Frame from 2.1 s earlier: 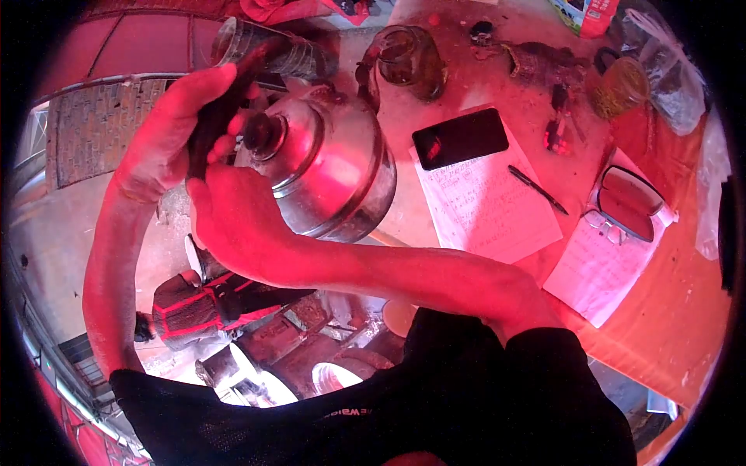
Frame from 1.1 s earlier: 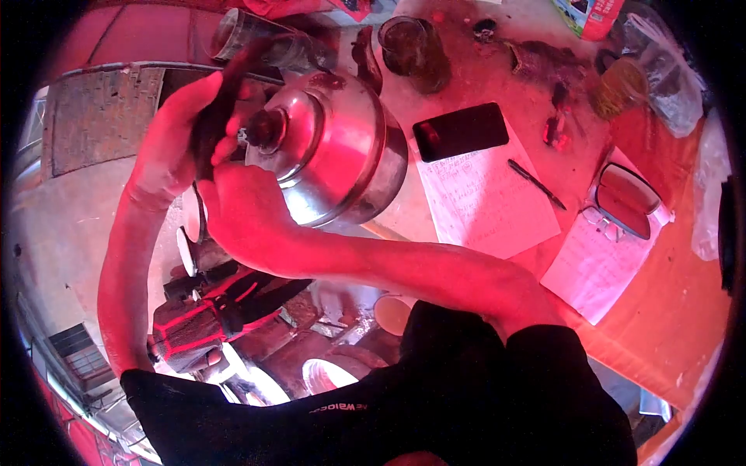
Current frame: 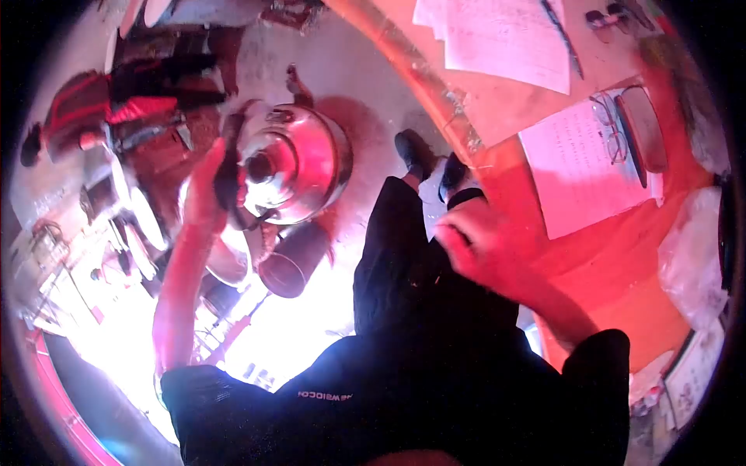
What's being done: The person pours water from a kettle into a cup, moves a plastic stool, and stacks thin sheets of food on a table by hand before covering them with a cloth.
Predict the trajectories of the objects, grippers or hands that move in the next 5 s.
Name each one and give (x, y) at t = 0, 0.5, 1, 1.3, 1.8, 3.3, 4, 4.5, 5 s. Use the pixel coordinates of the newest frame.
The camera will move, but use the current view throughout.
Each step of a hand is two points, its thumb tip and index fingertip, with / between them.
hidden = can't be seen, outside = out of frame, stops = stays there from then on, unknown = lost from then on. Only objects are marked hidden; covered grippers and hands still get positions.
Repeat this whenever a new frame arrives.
steel kettle: (289, 163) (372, 191) (378, 179) (373, 164) (379, 133) (441, 67) stops
red plastic stool: hidden (405, 101) hidden hidden hidden hidden (423, 210) (363, 282) (345, 384)
left hand: (218, 143)/(237, 158) (357, 189)/(364, 198) (370, 180)/(377, 185) (368, 164)/(374, 166) (383, 127)/(387, 132) (421, 97)/(418, 87) (416, 353)/(416, 350) (471, 383)/(472, 378) (473, 386)/(474, 382)
right hand: (443, 223)/(447, 218) (437, 157)/(440, 162) unknown

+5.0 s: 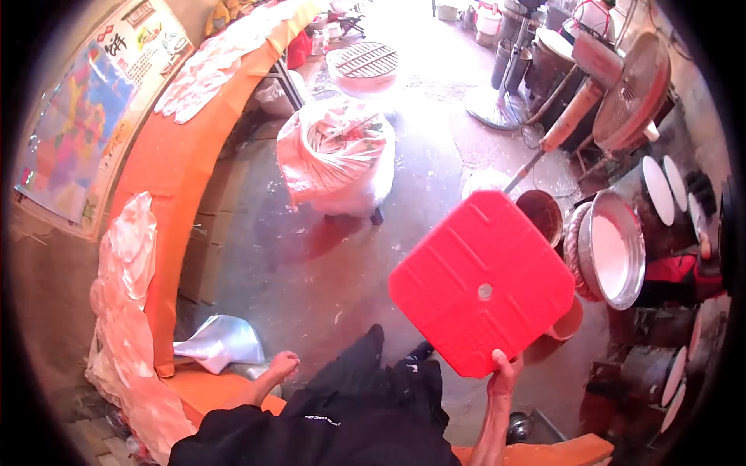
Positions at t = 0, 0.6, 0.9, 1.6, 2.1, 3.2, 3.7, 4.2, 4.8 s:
red plastic stool: (483, 285) (480, 86) (467, 56) (458, 18) (433, 3) (340, 3) (338, 14) stops
left hand: (299, 361)/(299, 358) (349, 282)/(350, 280) (385, 219)/(382, 221) (386, 102)/(385, 106) (398, 59)/(399, 63) (398, 23)/(401, 26) (385, 14)/(387, 16) (378, 9)/(380, 12) outside
right hand: (498, 353)/(508, 333) (520, 147)/(515, 143) (503, 97)/(503, 99) (479, 39)/(484, 46) (454, 13)/(459, 21) (351, 6)/(352, 12) (352, 16)/(354, 23) (375, 36)/(374, 37) (341, 8)/(338, 11)

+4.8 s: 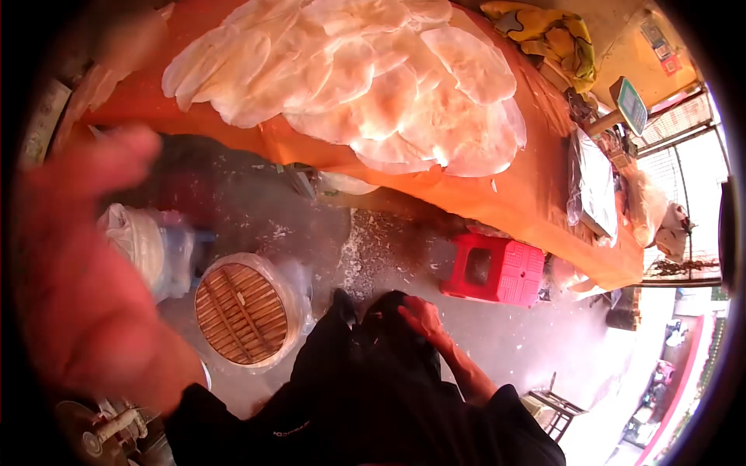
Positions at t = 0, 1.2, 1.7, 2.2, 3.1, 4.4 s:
thin round food sheet: (469, 64) (468, 26) (434, 62) (434, 62) (434, 62) hidden
thin round food sheet: (476, 137) (476, 137) (476, 137) (493, 102) (517, 56) (443, 8)
thin round food sheet: hidden hidden (384, 76) (384, 76) (389, 93) (365, 78)
thin round food sheet: hidden hidden hidden hidden (437, 106) (508, 30)
left hand: (143, 301)/(64, 194) outside (317, 95)/(318, 88) (375, 84)/(382, 67) (408, 95)/(408, 86) (321, 55)/(338, 49)
right hand: (402, 309)/(409, 297) (490, 17)/(488, 17) (485, 120)/(502, 120) (521, 106)/(520, 113) (575, 19)/(578, 21) outside

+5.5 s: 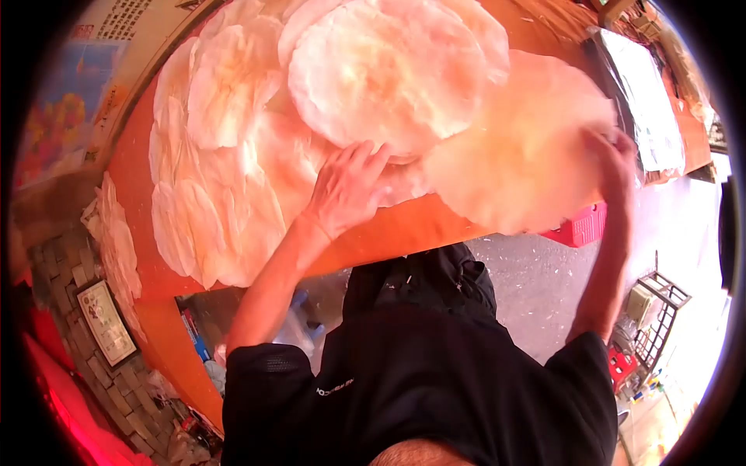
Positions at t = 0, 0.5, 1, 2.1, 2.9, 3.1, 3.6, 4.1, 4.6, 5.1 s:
thin round food sheet: (525, 140) outside (397, 57) (397, 57) hidden hidden hidden hidden hidden hidden
thin round food sheet: (233, 79) (233, 79) (225, 86) (217, 179) (231, 196) (228, 210) (255, 125) (400, 80) (446, 81) (446, 81)
thin round food sheet: hidden hidden hidden hidden (155, 187) (155, 187) (193, 127) (169, 85) (322, 113) (322, 113)
thin round food sheet: hidden hidden hidden (168, 250) (168, 250) (168, 250) (168, 250) (168, 250) (233, 212) (231, 216)
thin round food sheet: hidden hidden hidden hidden hidden hidden hidden (235, 193) (235, 193) (213, 231)
left hand: (382, 181)/(388, 146) (250, 162)/(238, 149) (173, 88)/(173, 91) (227, 244)/(215, 231) (208, 227)/(196, 221) (201, 194)/(182, 190) (193, 186)/(186, 175) (141, 122)/(147, 93) (280, 218)/(265, 194) (241, 268)/(234, 255)

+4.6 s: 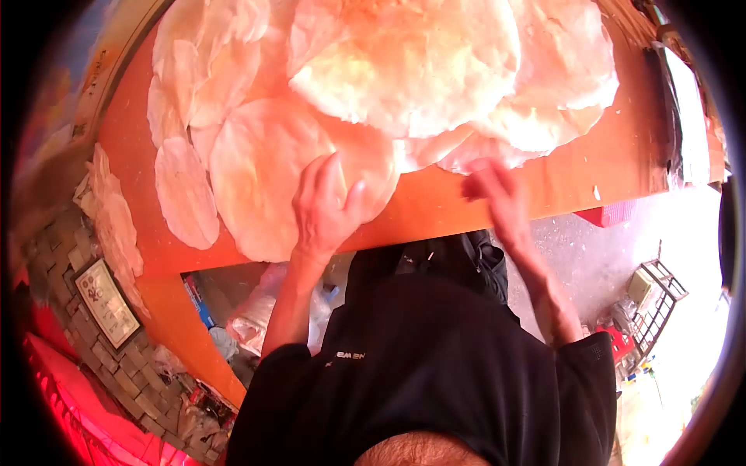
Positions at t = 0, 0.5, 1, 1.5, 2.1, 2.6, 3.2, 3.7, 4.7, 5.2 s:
thin round food sheet: (277, 175) (265, 179) (185, 202) (122, 149) (442, 36) (446, 37) (446, 37) (446, 37) hidden hidden
thin round food sheet: (364, 161) (286, 209) (347, 231) outside hidden hidden hidden hidden hidden hidden
thin round food sheet: hidden hidden hidden (218, 65) (218, 65) (218, 65) (170, 73) outside hidden hidden
thin round food sheet: hidden hidden hidden hidden (160, 96) (160, 96) (171, 48) (167, 88) (451, 12) outside
thin round food sheet: hidden hidden (252, 129) (252, 129) (252, 129) (252, 129) (252, 129) (252, 129) (280, 79) (321, 96)
left hand: (358, 185)/(340, 152) (285, 245)/(276, 228) (161, 269)/(156, 251) (67, 217)/(64, 198) (438, 151)/(442, 116) (192, 115)/(181, 104) (177, 82)/(177, 74) (148, 79)/(154, 62) (279, 123)/(279, 92) (261, 166)/(249, 149)
right hand: (472, 166)/(469, 161) (338, 190)/(345, 189) (153, 233)/(118, 166) (629, 84)/(618, 57) (480, 186)/(473, 196) (240, 52)/(255, 54) (190, 47)/(202, 50) outside (576, 25)/(595, 16) (361, 67)/(371, 31)

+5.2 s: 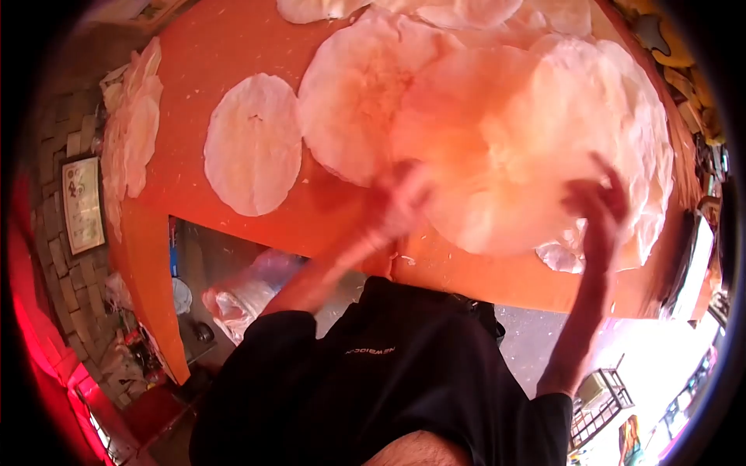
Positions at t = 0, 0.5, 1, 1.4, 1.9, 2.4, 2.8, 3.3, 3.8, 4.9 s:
thin round food sheet: (495, 151) (605, 145) (602, 143) (602, 143) hidden hidden hidden hidden hidden hidden
thin round food sheet: (253, 144) (249, 141) (255, 139) (276, 86) (598, 139) (577, 115) (577, 115) (577, 115) hidden hidden
thin round food sheet: (361, 99) (361, 99) (403, 94) (592, 76) hidden hidden hidden hidden hidden hidden
thin round food sheet: hidden hidden outside outside outside outside outside (624, 35) (609, 113) (609, 113)
thin round food sheet: hidden hidden hidden hidden (455, 58) (455, 58) (455, 58) (455, 58) (455, 58) (398, 50)
left hand: (431, 187)/(428, 163) (290, 162)/(283, 138) (233, 169)/(230, 155) (245, 86)/(249, 59) (590, 207)/(602, 191) (494, 70)/(499, 52) (429, 10)/outside (612, 35)/(623, 40) (418, 70)/(411, 47) (386, 101)/(391, 98)
right hand: (588, 186)/(594, 157) (648, 150)/(658, 133) (436, 49)/(451, 53) (661, 130)/(655, 134) (686, 224)/(696, 230) unknown

